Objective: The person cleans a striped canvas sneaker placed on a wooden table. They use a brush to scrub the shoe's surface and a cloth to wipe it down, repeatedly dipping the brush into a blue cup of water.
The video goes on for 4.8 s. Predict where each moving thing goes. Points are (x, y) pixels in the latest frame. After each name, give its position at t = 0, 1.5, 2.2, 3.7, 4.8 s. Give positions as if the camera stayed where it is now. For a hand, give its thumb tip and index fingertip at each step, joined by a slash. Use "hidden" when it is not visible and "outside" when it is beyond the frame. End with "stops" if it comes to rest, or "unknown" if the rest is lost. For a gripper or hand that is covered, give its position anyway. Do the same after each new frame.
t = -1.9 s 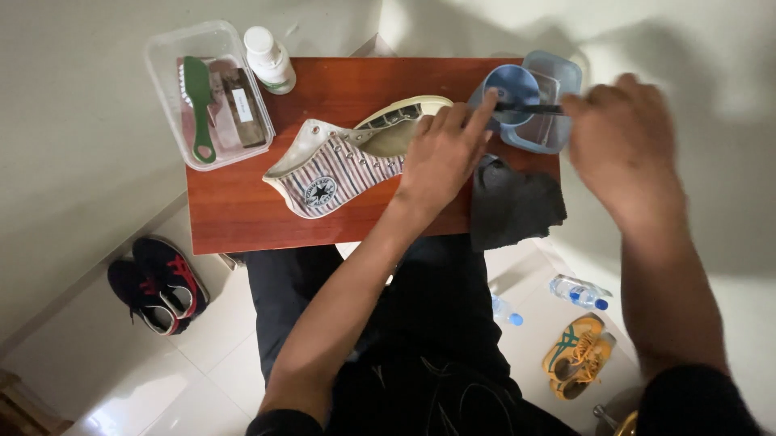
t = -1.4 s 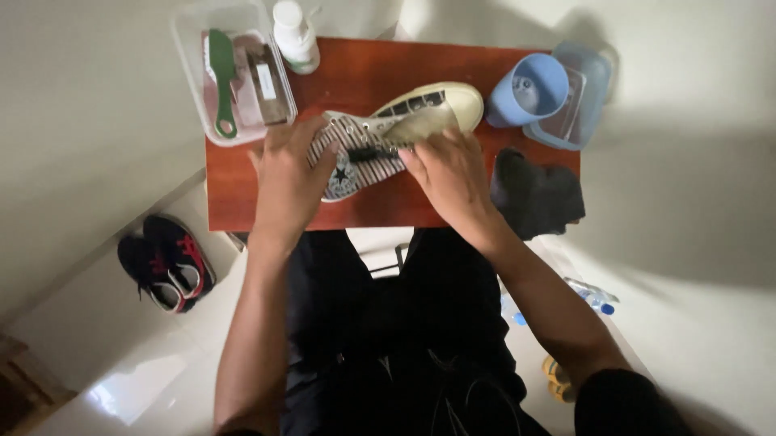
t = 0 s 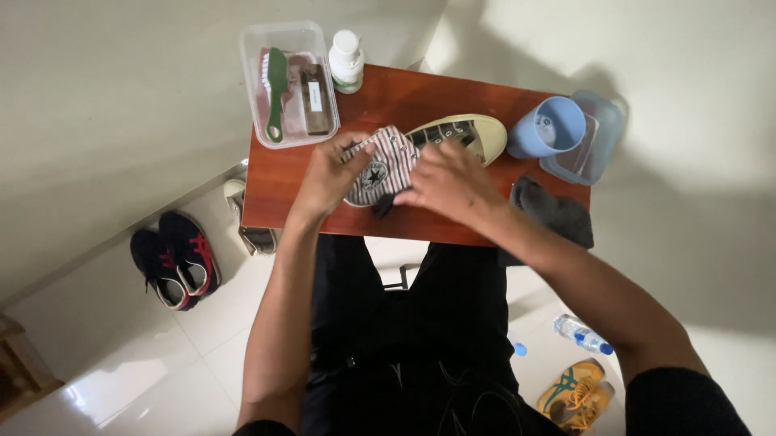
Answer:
black long-handled brush: (400, 197) (439, 144) (431, 141) (439, 165) (440, 154)
left hand: (378, 147)/(380, 141) (368, 154)/(373, 149) (379, 195)/(379, 149) (367, 188)/(359, 148) (376, 194)/(375, 166)
right hand: (395, 198)/(424, 183) (420, 138)/(443, 155) (413, 120)/(428, 150) (403, 166)/(428, 179) (408, 150)/(425, 165)

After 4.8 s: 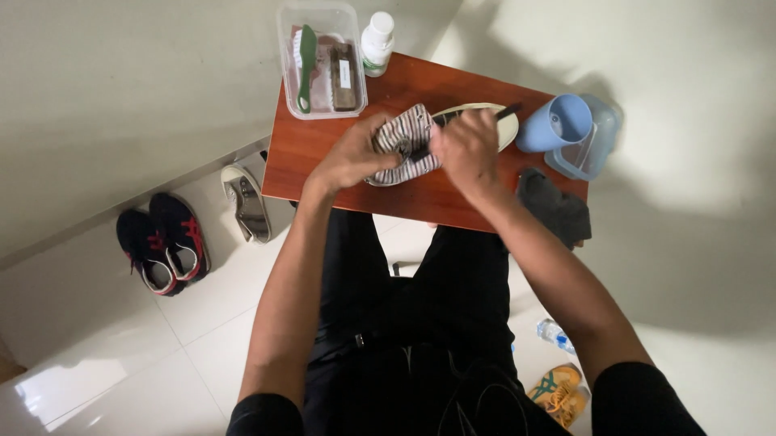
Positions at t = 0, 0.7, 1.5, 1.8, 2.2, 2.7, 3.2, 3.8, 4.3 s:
striped high-top canvas sneaker: (424, 142) (431, 133) (431, 131) (431, 129) (428, 128) (432, 130) (432, 133) (436, 136) (449, 134)
black long-handled brush: (464, 132) (441, 151) (440, 146) (439, 145) (440, 137) (440, 144) (459, 147) (496, 156) (628, 120)
left hand: (404, 164)/(404, 138) (405, 155)/(405, 134) (399, 149)/(400, 131) (384, 120)/(397, 125) (382, 112)/(390, 113) (381, 111)/(392, 115) (392, 121)/(395, 139) (408, 117)/(408, 107) (552, 181)/(549, 175)
right hand: (435, 126)/(448, 143) (400, 161)/(413, 172) (407, 142)/(416, 160) (394, 158)/(409, 168) (405, 138)/(416, 155) (399, 150)/(415, 164) (417, 149)/(428, 163) (467, 145)/(478, 153) (579, 123)/(587, 118)

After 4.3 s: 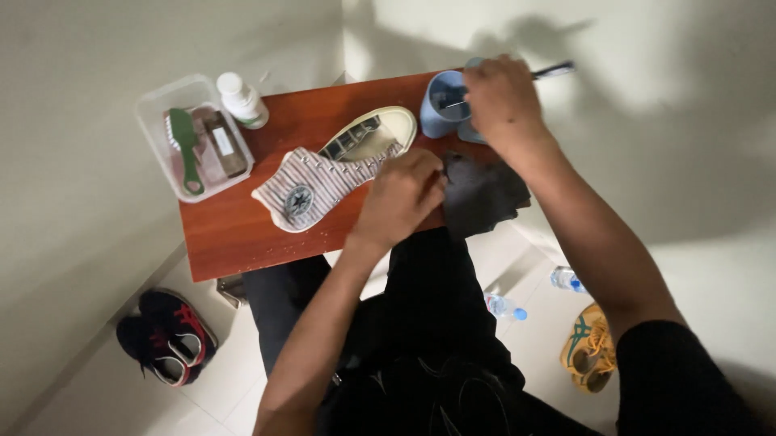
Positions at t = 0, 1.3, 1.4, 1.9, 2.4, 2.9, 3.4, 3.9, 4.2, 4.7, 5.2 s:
striped high-top canvas sneaker: (336, 171) (336, 171) (336, 171) (341, 140) (332, 152) (334, 159) (336, 168) (331, 167) (334, 167) stops
black long-handled brush: (509, 81) (477, 92) stops
dark gray cloth: (483, 196) (408, 227) (375, 228) (317, 189) (322, 198) (320, 217) (337, 244) (315, 233) (321, 241) (315, 247) (312, 243)
left hand: (442, 181)/(438, 175) (396, 248)/(389, 239) (307, 232)/(304, 215) (260, 191)/(269, 170) (259, 193)/(263, 177) (285, 183)/(301, 188) (274, 177)/(300, 186) (266, 179)/(291, 201) (267, 176)/(295, 193) (280, 188)/(297, 198) (275, 186)/(294, 198)
right hand: (470, 99)/(474, 92) (410, 226)/(412, 203) (388, 220)/(401, 197) (281, 213)/(280, 175) (328, 217)/(319, 213) (313, 224)/(305, 206) (330, 251)/(323, 236) (322, 245)/(301, 236) (320, 249)/(325, 244) (321, 254)/(324, 239) (322, 243)/(313, 233)

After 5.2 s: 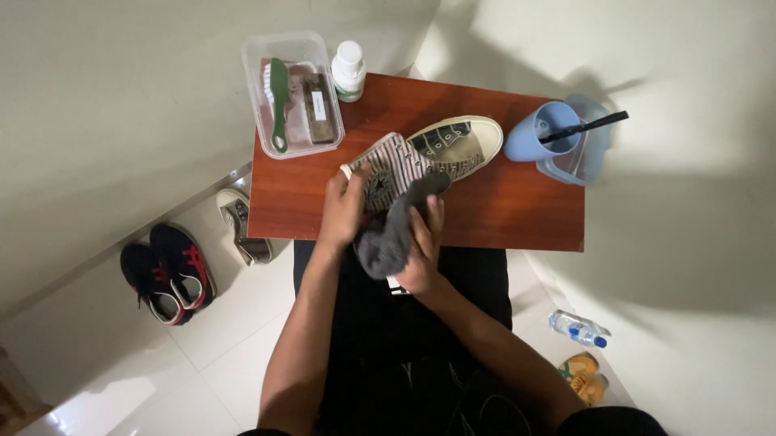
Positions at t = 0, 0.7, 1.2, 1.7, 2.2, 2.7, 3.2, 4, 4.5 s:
black long-handled brush: (583, 127) (583, 127) (583, 127) (583, 127) (557, 128) (576, 128) (559, 152) (428, 193) (446, 200)
dark gray cloth: (394, 230) (469, 237) (573, 213) (576, 205) (548, 213) stops
left hand: (367, 163)/(375, 180) (385, 173)/(365, 143) (543, 257)/(554, 217) (532, 247)/(550, 200) (528, 147)/(540, 135) (532, 144)/(544, 138) (406, 160)/(402, 145) (376, 167)/(384, 148) (385, 168)/(393, 147)
right hand: (394, 232)/(392, 220) (489, 236)/(519, 213) (576, 210)/(585, 210) (592, 191)/(618, 175) (567, 134)/(574, 129) (586, 129)/(590, 127) (571, 162)/(573, 159) (435, 200)/(436, 213) (448, 206)/(457, 225)

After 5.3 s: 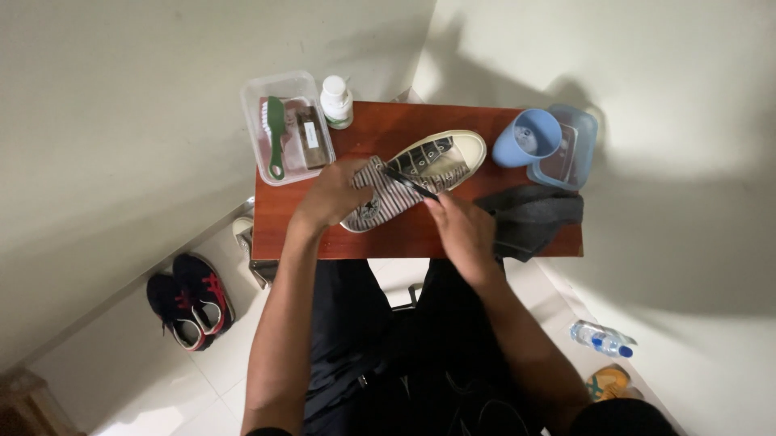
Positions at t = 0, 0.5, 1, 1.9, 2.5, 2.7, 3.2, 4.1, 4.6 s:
striped high-top canvas sneaker: (410, 183) (409, 181) (409, 181) (406, 182) (398, 188) (390, 188) (397, 185) stops
black long-handled brush: (427, 194) (431, 199) (446, 217) (423, 192) (435, 153) (424, 170) (446, 149) (442, 151) (440, 157)
right hand: (427, 201)/(436, 204) (429, 202)/(442, 217) (443, 226)/(464, 239) (414, 196)/(441, 187) (403, 174)/(429, 168) (393, 192)/(416, 188) (416, 155)/(436, 163) (405, 167)/(422, 176) (407, 163)/(422, 170)

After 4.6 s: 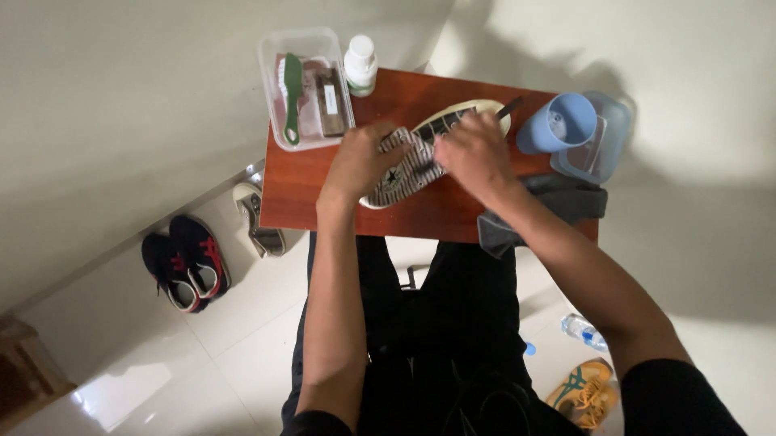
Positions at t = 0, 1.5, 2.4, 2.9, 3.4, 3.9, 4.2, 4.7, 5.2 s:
striped high-top canvas sneaker: (421, 157) (429, 160) (423, 166) (423, 162) (426, 156) (494, 126) stops
black long-handled brush: (469, 136) (472, 133) (457, 124) (455, 113) (459, 109) (597, 104) (577, 125) (566, 122) (631, 124)
left hand: (410, 155)/(406, 147) (408, 150)/(403, 152) (405, 166)/(405, 155) (404, 174)/(401, 162) (406, 169)/(402, 153) (466, 136)/(473, 105) (545, 148)/(562, 137) (548, 148)/(560, 135) (457, 133)/(450, 118)
right hand: (433, 139)/(448, 147) (435, 135)/(451, 151) (419, 137)/(434, 147) (414, 113)/(431, 133) (420, 99)/(442, 123) (617, 118)/(597, 111) (587, 149)/(594, 134) (587, 140)/(592, 127) (644, 123)/(665, 140)

